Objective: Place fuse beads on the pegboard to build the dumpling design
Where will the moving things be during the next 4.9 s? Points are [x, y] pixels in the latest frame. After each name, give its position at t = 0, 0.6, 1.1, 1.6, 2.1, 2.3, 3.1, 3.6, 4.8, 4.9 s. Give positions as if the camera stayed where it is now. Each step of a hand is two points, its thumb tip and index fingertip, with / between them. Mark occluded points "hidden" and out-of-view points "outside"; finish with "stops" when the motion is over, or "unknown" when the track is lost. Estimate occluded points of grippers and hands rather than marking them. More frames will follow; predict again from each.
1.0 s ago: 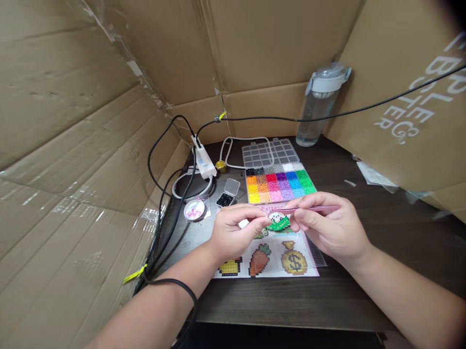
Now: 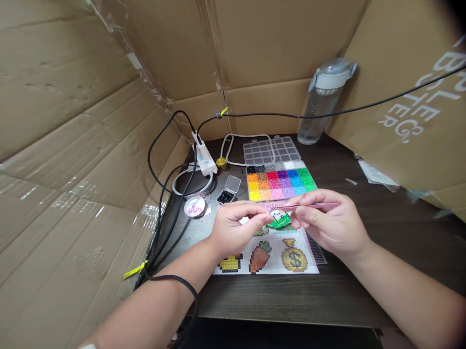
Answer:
pink tweezers: [305, 206] [304, 206] [317, 191] [302, 197] [303, 197] [302, 198] [302, 198] [302, 198] [276, 231] [271, 233]
left hand: [272, 217]/[272, 222] [274, 219]/[272, 220] [250, 200]/[250, 203] [247, 196]/[247, 201] [248, 197]/[249, 203] [249, 198]/[249, 203] [249, 198]/[249, 203] [249, 198]/[249, 203] [251, 211]/[258, 212] [252, 211]/[259, 214]
right hand: [297, 210]/[300, 207] [296, 209]/[299, 207] [302, 194]/[304, 192] [293, 202]/[292, 201] [292, 203]/[290, 203] [291, 202]/[290, 203] [292, 203]/[291, 204] [291, 203]/[291, 203] [264, 236]/[261, 235] [260, 239]/[255, 237]

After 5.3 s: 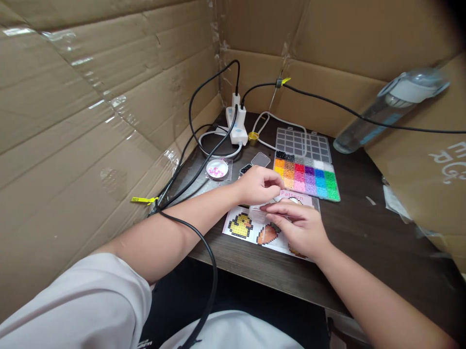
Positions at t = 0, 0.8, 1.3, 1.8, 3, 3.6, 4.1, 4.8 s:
pink tweezers: [281, 214] [278, 214] [278, 214] [309, 205] [326, 197] [326, 196] [305, 212] [286, 216]
right hand: [269, 214]/[263, 214] [267, 214]/[261, 215] [267, 214]/[262, 215] [297, 206]/[295, 204] [315, 199]/[311, 197] [317, 199]/[313, 196] [291, 213]/[287, 210] [274, 216]/[269, 215]

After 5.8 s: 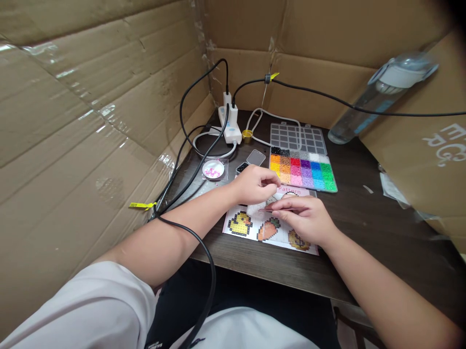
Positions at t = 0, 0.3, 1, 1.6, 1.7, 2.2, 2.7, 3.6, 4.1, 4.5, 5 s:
pink tweezers: [284, 210] [284, 210] [283, 210] [283, 209] [283, 210] [286, 210] [333, 192] [325, 187] stops
right hand: [273, 212]/[268, 210] [273, 213]/[268, 212] [273, 213]/[268, 212] [273, 212]/[268, 212] [272, 213]/[268, 212] [274, 212]/[270, 209] [318, 195]/[318, 192] [313, 190]/[310, 189] [309, 191]/[305, 188] stops

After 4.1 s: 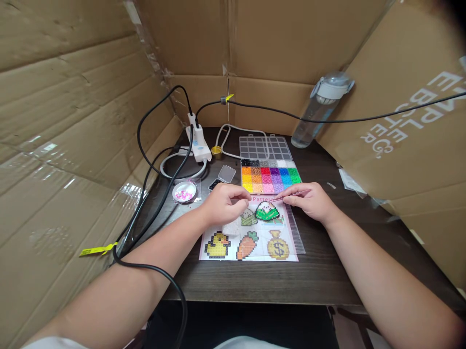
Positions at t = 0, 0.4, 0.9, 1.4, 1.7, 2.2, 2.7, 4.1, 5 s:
pink tweezers: [290, 195] [290, 195] [291, 195] [292, 194] [292, 194] [292, 195] [292, 195] [295, 193] [271, 222]
right hand: [281, 200]/[277, 198] [281, 200]/[277, 198] [281, 199]/[278, 198] [283, 199]/[280, 198] [282, 199]/[281, 198] [282, 199]/[280, 199] [282, 199]/[280, 199] [285, 197]/[282, 196] [260, 225]/[255, 224]

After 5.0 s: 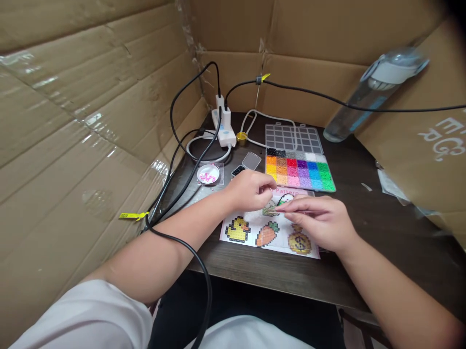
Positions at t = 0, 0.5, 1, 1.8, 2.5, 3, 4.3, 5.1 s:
pink tweezers: [299, 212] [284, 215] [283, 214] [285, 212] [285, 213] [285, 212] [303, 185] [322, 189]
left hand: [267, 191]/[275, 194] [267, 190]/[273, 195] [267, 191]/[273, 195] [267, 191]/[274, 195] [267, 191]/[274, 195] [267, 191]/[273, 195] [284, 185]/[281, 189] [291, 196]/[291, 200]
right hand: [285, 214]/[280, 212] [272, 216]/[268, 216] [271, 216]/[267, 216] [273, 214]/[269, 213] [272, 215]/[269, 214] [273, 214]/[270, 213] [306, 181]/[307, 182] [318, 195]/[318, 193]

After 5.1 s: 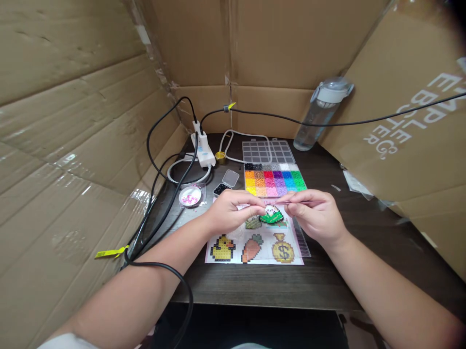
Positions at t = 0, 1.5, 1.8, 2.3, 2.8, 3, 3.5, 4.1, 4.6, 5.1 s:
pink tweezers: [290, 201] [293, 200] [309, 192] [297, 198] [296, 198] [296, 199] [296, 198] [291, 209] [265, 230] [264, 230]
left hand: [265, 211]/[267, 214] [264, 210]/[264, 210] [252, 207]/[258, 206] [244, 210]/[256, 211] [243, 209]/[254, 209] [244, 209]/[255, 209] stops
right hand: [287, 207]/[288, 205] [290, 205]/[293, 202] [300, 197]/[301, 194] [290, 202]/[289, 200] [289, 203]/[286, 201] [289, 204]/[285, 201] [288, 204]/[284, 202] [280, 213]/[278, 209] [254, 235]/[250, 233] [252, 236]/[248, 235]

